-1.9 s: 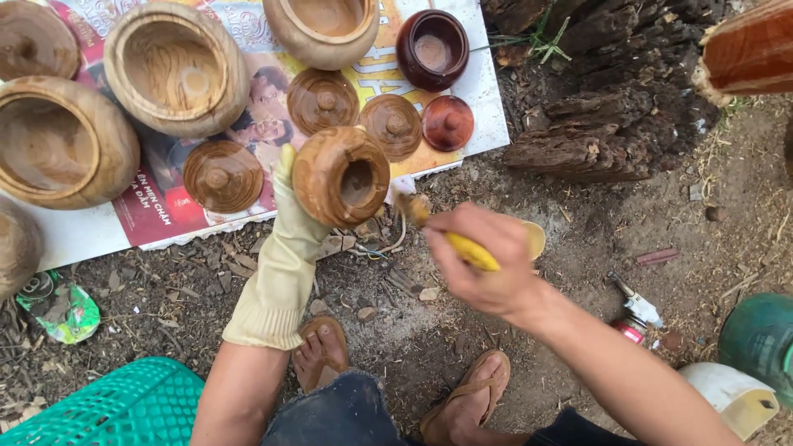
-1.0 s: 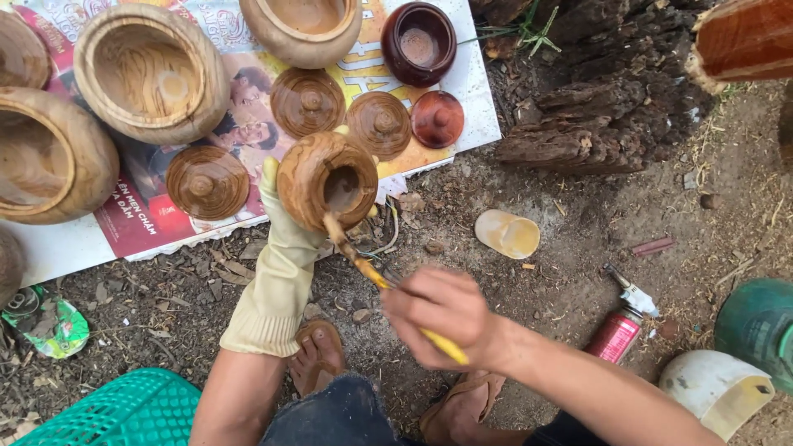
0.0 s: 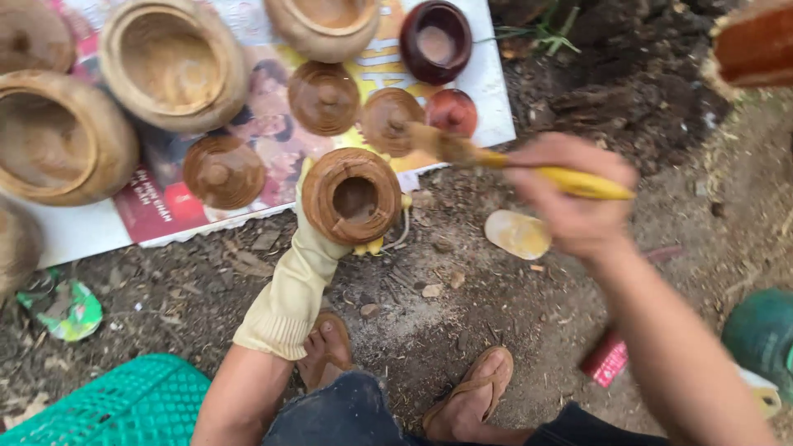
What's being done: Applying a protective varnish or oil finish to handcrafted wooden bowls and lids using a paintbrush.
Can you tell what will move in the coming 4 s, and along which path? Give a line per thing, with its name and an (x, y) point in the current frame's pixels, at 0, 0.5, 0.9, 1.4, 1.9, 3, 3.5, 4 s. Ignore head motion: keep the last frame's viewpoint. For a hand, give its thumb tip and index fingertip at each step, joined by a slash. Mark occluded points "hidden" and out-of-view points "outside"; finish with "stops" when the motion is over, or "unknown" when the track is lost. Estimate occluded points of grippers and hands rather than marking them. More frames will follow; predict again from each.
small wooden jar with narrow mouth: (351, 196) (315, 162) (290, 169) (290, 169) hidden hidden hidden hidden
yellow-handled paintbrush: (518, 164) (592, 234) (545, 238) (546, 232) (590, 232) (365, 60) (417, 200) (395, 268)
large round wooden bowl with bold grain: (174, 64) (174, 64) (174, 64) (197, 79) (291, 147) (332, 164) (281, 147) (278, 136)
left hand: (323, 185)/(357, 173) (295, 133)/(308, 131) (220, 122)/(183, 82) (154, 58)/(156, 31) (203, 125)/(239, 91) (267, 117)/(296, 104) (179, 97)/(264, 94) (175, 111)/(238, 84)
right hand: (505, 174)/(508, 173) (587, 237)/(595, 233) (538, 247)/(534, 233) (537, 238)/(535, 229) (590, 235)/(585, 230) (344, 41)/(364, 86) (406, 181)/(425, 209) (401, 281)/(420, 299)

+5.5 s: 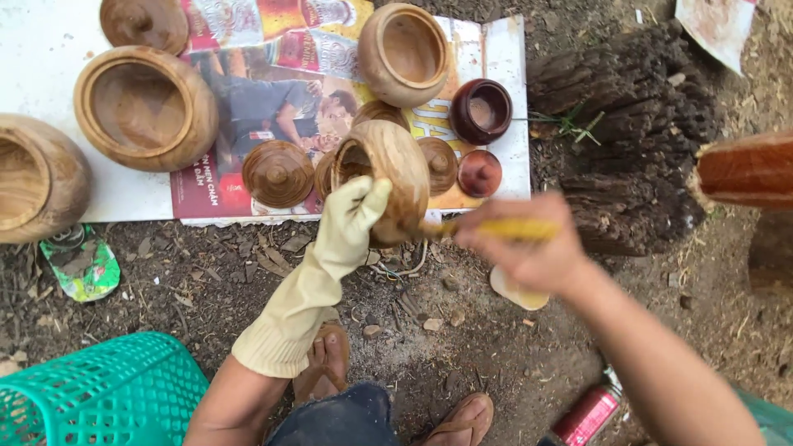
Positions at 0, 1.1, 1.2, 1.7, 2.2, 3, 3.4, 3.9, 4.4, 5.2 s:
yellow-handled paintbrush: (477, 228) (426, 303) (470, 261) (441, 276) (430, 261) (394, 220) (503, 198) (582, 185) (588, 298) (592, 294)
large round wooden bowl with bold grain: (380, 181) (364, 180) (369, 184) (372, 172) (353, 134) (341, 135) (336, 121) (440, 183) (462, 209) (469, 217)
left hand: (380, 187)/(374, 215) (339, 136)/(358, 147) (344, 143)/(364, 146) (278, 141)/(341, 107) (280, 138)/(307, 111) (351, 152)/(271, 129) (274, 109)/(310, 70) (449, 256)/(427, 197) (476, 235)/(458, 183) (459, 171)/(465, 178)
right hand: (460, 232)/(453, 239) (435, 324)/(430, 312) (461, 264)/(457, 259) (438, 266)/(440, 262) (429, 271)/(413, 261) (407, 244)/(394, 240) (520, 198)/(521, 194) (581, 186)/(587, 178) (585, 298)/(592, 289) (590, 299)/(590, 293)

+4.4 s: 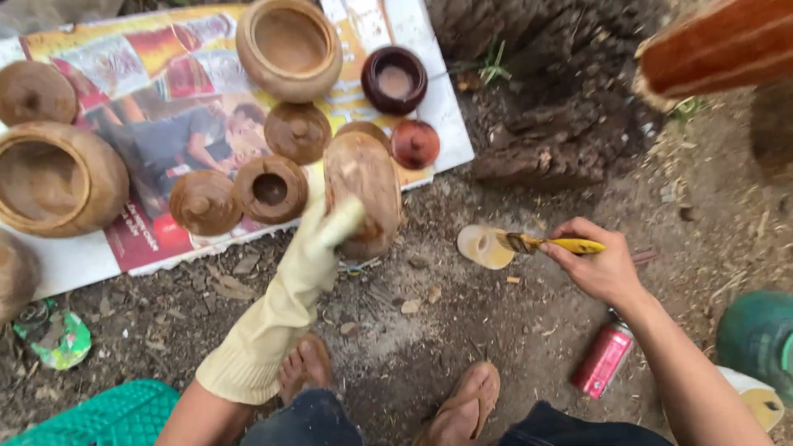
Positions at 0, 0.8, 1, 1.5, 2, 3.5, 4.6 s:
yellow-handled paintbrush: (548, 245) (548, 240) (549, 238) (439, 278) (496, 191) (420, 277) (448, 250)
large round wooden bowl with bold grain: (363, 193) (372, 199) (385, 205) (384, 216) (384, 229) (364, 214) (371, 205)
left hand: (379, 216)/(356, 166) (330, 157)/(369, 159) (363, 157)/(391, 174) (360, 154)/(375, 170) (383, 150)/(373, 175) (322, 176)/(376, 184) (363, 254)/(371, 249)
right hand: (545, 246)/(549, 235) (546, 246)/(546, 240) (546, 242)/(549, 229) (447, 296)/(453, 295) (498, 211)/(491, 212) (434, 318)/(449, 317) (441, 261)/(448, 265)

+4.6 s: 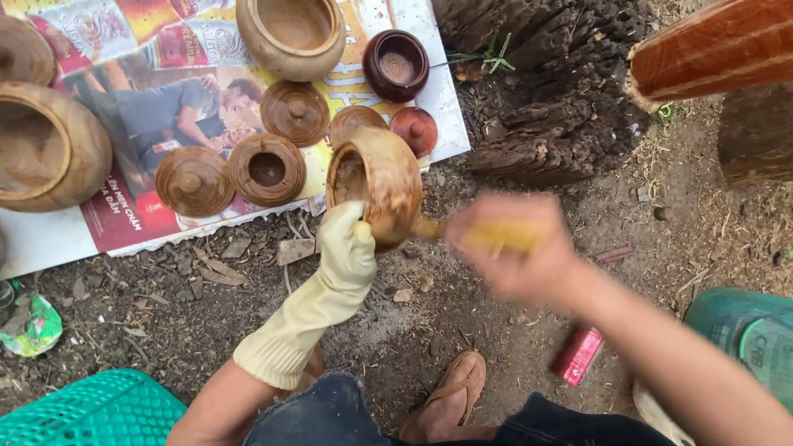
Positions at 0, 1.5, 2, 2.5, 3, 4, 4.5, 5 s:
yellow-handled paintbrush: (458, 232) (401, 305) (405, 282) (476, 143) (570, 197) (500, 246) (595, 240) (416, 202)
large round wooden bowl with bold grain: (374, 188) (352, 193) (341, 186) (346, 203) (226, 117) (163, 63) stops
round pale wooden bowl: (291, 30) (291, 30) (291, 30) (291, 30) (291, 30) (291, 30) (323, 69) (317, 152)
left hand: (366, 237)/(371, 233) (273, 159)/(361, 178) (261, 146)/(330, 152) (287, 147)/(342, 148) (179, 102)/(183, 86) (369, 83)/(353, 68) (324, 78)/(319, 57) (238, 114)/(275, 124)
right hand: (451, 242)/(457, 247) (410, 328)/(398, 322) (407, 304)/(401, 299) (468, 150)/(464, 144) (563, 197)/(573, 187) (498, 251)/(499, 246) (607, 238)/(617, 234) (414, 205)/(415, 190)

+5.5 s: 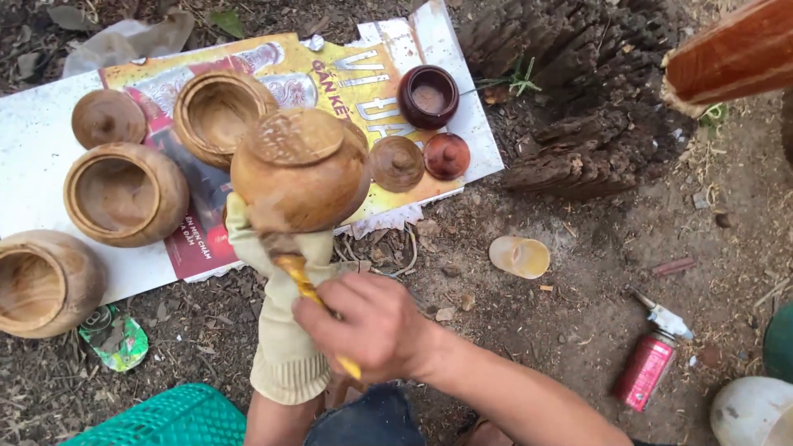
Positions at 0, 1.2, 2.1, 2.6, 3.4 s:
yellow-handled paintbrush: (310, 295) (350, 253) (441, 213) (452, 199) (459, 177)
round pale wooden bowl: (300, 171) (273, 172) (283, 170) (318, 175) (307, 137)
left hand: (226, 189)/(251, 164) (204, 204)/(246, 164) (226, 199)/(248, 156) (274, 195)/(288, 159) (241, 137)/(270, 116)
right hand: (323, 325)/(304, 306) (354, 267)/(344, 266) (437, 218)/(431, 220) (381, 250)/(390, 250) (474, 180)/(474, 177)

